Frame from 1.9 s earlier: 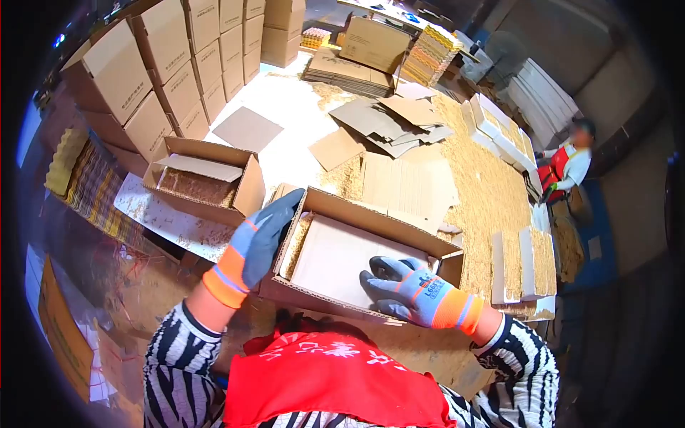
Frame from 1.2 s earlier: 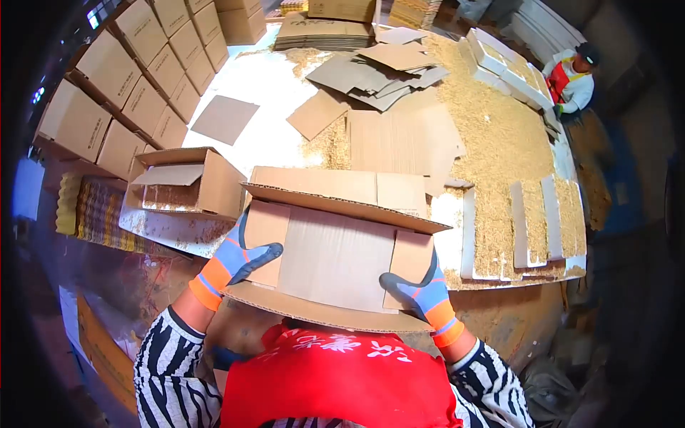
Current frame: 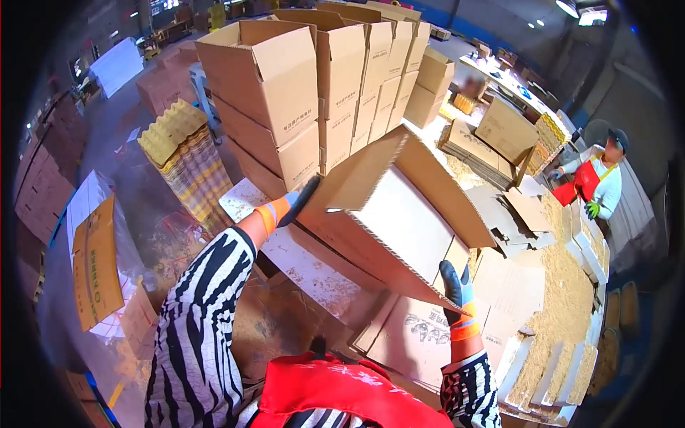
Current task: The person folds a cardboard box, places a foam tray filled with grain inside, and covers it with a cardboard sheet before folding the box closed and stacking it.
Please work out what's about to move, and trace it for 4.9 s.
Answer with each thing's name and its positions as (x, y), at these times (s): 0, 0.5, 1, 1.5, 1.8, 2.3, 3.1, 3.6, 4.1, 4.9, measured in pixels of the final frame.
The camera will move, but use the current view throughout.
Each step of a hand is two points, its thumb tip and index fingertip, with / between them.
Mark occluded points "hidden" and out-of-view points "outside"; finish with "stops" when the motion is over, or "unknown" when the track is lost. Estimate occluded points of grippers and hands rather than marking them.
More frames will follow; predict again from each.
brown cardboard box: (391, 219) (384, 208) (354, 200) (355, 194) stops
brown cardboard box: (423, 337) (423, 337) (423, 337) (443, 333) (482, 330) (540, 366) (546, 356) (509, 355) (513, 345) (502, 352)
cardboard cover sheet: (407, 225) (398, 198) (350, 186) (364, 191) stops
left hand: (315, 174)/(328, 185) (286, 198)/(300, 197) (283, 208)/(289, 201) (391, 314)/(380, 297) (437, 310)/(420, 285) (509, 321)/(478, 291) (517, 313)/(511, 299) (479, 324)/(474, 320) (483, 330)/(488, 294) (496, 315)/(467, 285)
right hand: (446, 268)/(458, 253) (445, 253)/(448, 245) (408, 218)/(419, 210) (488, 354)/(495, 353) (518, 361)/(521, 354) (534, 387)/(541, 351) (561, 352)/(586, 331) (527, 382)/(527, 368) (528, 351)/(565, 319) (558, 346)/(556, 333)

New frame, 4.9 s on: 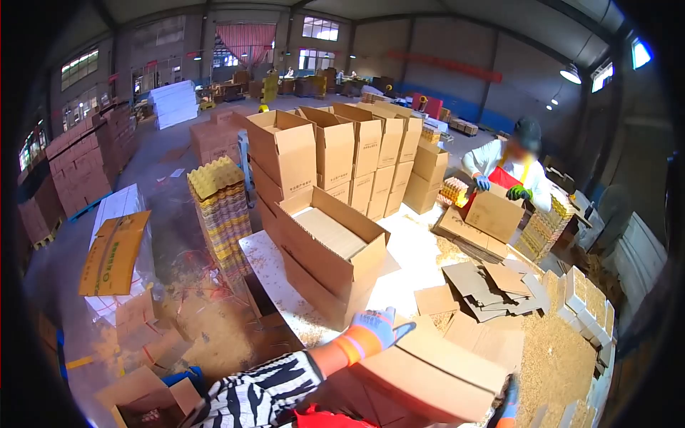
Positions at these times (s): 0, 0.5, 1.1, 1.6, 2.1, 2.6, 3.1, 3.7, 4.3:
brown cardboard box: (428, 374) (426, 377) (413, 379) (425, 382) (399, 397) (416, 394) (425, 382) (431, 377) (395, 398)
foam tray of grain: outside outside outside (536, 419) (457, 378) (432, 375) (430, 378) (430, 378) hidden
foam tray of grain: outside outside outside outside outside outside outside (546, 413) (453, 373)
left hand: (419, 334)/(398, 310) (365, 319)/(374, 320) (389, 322)/(395, 306) (396, 326)/(402, 305) (414, 327)/(424, 315) (406, 320)/(414, 310) (404, 319)/(404, 312) (407, 314)/(410, 306) (409, 333)/(422, 317)
right hand: (509, 386)/(511, 375) outside/(469, 421) outside outside (507, 414)/(528, 396) (469, 410)/(489, 404) outside outside (500, 411)/(518, 394)

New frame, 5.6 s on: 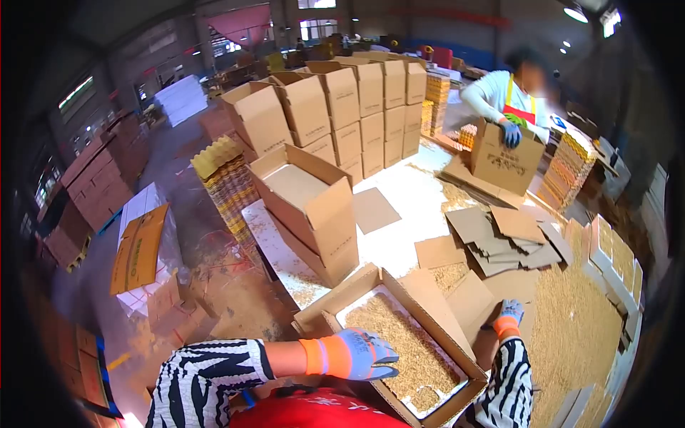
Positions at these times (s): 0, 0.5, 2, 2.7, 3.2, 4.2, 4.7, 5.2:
brown cardboard box: (391, 348) (382, 347) (395, 350) (399, 344) (407, 351) (321, 165) (273, 140) (286, 149)
cardboard cover sheet: (498, 300) (546, 295) (422, 313) (391, 340) (405, 354) hidden hidden (325, 134)
foam tray of grain: (401, 351) (388, 345) (388, 345) hidden hidden hidden hidden hidden
left hand: (392, 374)/(390, 359) (367, 298)/(378, 270) (343, 312)/(369, 282) (350, 294)/(371, 278) (371, 331)/(380, 297) (277, 118)/(302, 120) (249, 137)/(266, 142) (264, 171)/(268, 168)
right hand: (493, 323)/(504, 304) (569, 328)/(573, 319) (443, 341)/(444, 338) (403, 393)/(399, 375) (435, 389)/(482, 375) (379, 257)/(407, 238) (343, 161)/(357, 155) (338, 154)/(368, 136)

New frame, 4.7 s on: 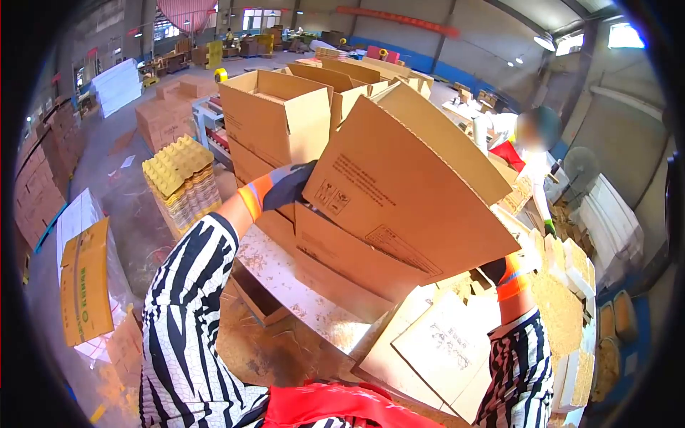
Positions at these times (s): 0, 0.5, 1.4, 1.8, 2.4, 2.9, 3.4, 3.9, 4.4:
brown cardboard box: (353, 255) (353, 255) (353, 255) (353, 255) (369, 235) (380, 220) (405, 189) (397, 179) (398, 176)
brown cardboard box: (340, 289) (340, 289) (340, 289) (340, 289) (355, 272) (368, 258) (392, 228) (381, 216) (382, 213)
brown cardboard box: (412, 193) (385, 193) (411, 210) (411, 210) (390, 187) (415, 166) (430, 141) (418, 131) (421, 132)
brown cardboard box: (449, 348) (449, 348) (449, 348) (449, 348) (449, 348) (449, 348) (456, 354) (462, 359) (468, 365)
cardboard cover sheet: hidden (388, 164) hidden hidden (323, 195) (414, 153) hidden hidden hidden
grey cardboard sheet: hidden hidden (394, 229) (445, 266) (447, 274) stops
left hand: (319, 166)/(333, 173) (298, 204)/(298, 197) (276, 284)/(272, 275) (281, 299)/(275, 292) (302, 261)/(290, 252) (348, 217)/(328, 209) (373, 190)/(353, 183) (361, 219)/(355, 212) (359, 311)/(357, 306)
right hand: (487, 227)/(481, 216) (455, 209)/(470, 189) (394, 256)/(395, 242) (440, 292)/(441, 289) (377, 299)/(400, 274) (388, 272)/(413, 259) (408, 236)/(431, 220) (407, 229)/(434, 208) (434, 346)/(445, 328)

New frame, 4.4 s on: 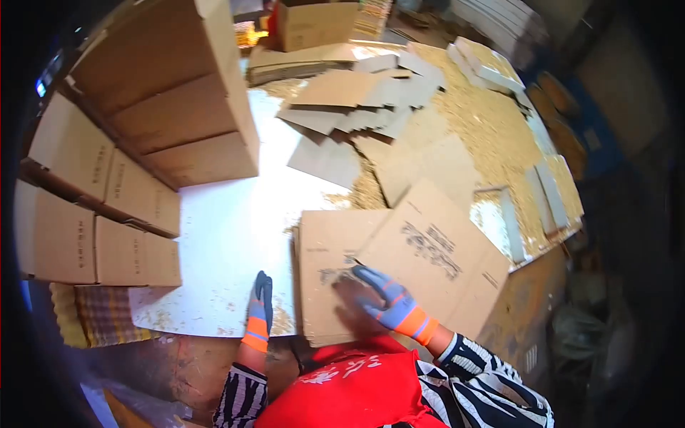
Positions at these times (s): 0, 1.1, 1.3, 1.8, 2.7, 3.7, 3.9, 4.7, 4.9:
brown cardboard box: (428, 257) (411, 220) (420, 265) (435, 266) (464, 267) (468, 207) (447, 259) (448, 271) (451, 261)
left hand: (268, 282)/(265, 273) (444, 271)/(411, 258) (471, 272)/(479, 249) (494, 295)/(453, 288) (509, 290)/(495, 289) (440, 255)/(440, 221) (362, 254)/(389, 236) (437, 276)/(418, 236) (436, 269)/(420, 227)
right hand: (366, 298)/(363, 266) (534, 227)/(527, 219) (537, 273)/(530, 263) (553, 271)/(537, 245) (556, 300)/(553, 278) (560, 232)/(558, 214) (539, 289)/(545, 279) (563, 227)/(561, 226) (567, 225)/(566, 222)

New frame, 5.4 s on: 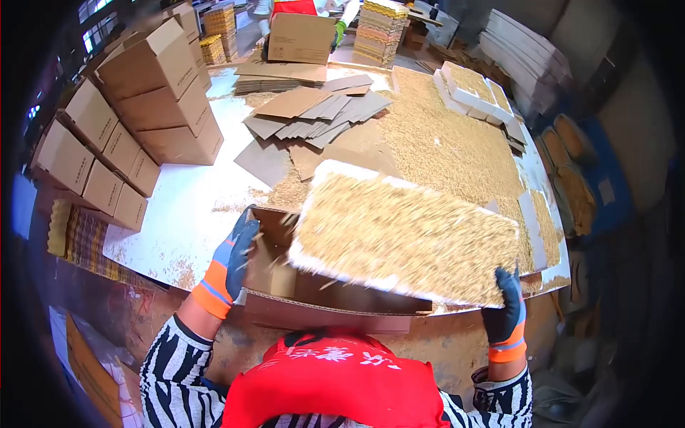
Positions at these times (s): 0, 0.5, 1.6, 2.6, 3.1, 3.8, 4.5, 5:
brown cardboard box: (321, 284) (333, 276) (330, 269) (325, 329) (325, 329) (334, 272) (331, 283) (331, 283)
cardboard cover sheet: (359, 152) (359, 152) (359, 152) (359, 152) (359, 152) (426, 159) (446, 141) (376, 178)
foam tray of grain: (407, 235) (333, 276) (324, 275) hidden hidden hidden hidden hidden
foam tray of grain: hidden (522, 246) (506, 225) (343, 278) (334, 280) (336, 276) (333, 285) (333, 285)
left hand: (252, 227)/(256, 212) (243, 232)/(259, 218) (239, 228)/(244, 220) (276, 257)/(282, 225) (366, 323)/(384, 297) (294, 287)/(284, 278) (330, 195)/(334, 188) (304, 209)/(303, 178)
right hand: (502, 278)/(498, 254) (408, 299)/(432, 265) (529, 255)/(531, 249) (410, 303)/(440, 290) (444, 229)/(446, 229) (455, 154)/(457, 147) (477, 163)/(471, 153) (452, 210)/(465, 146)

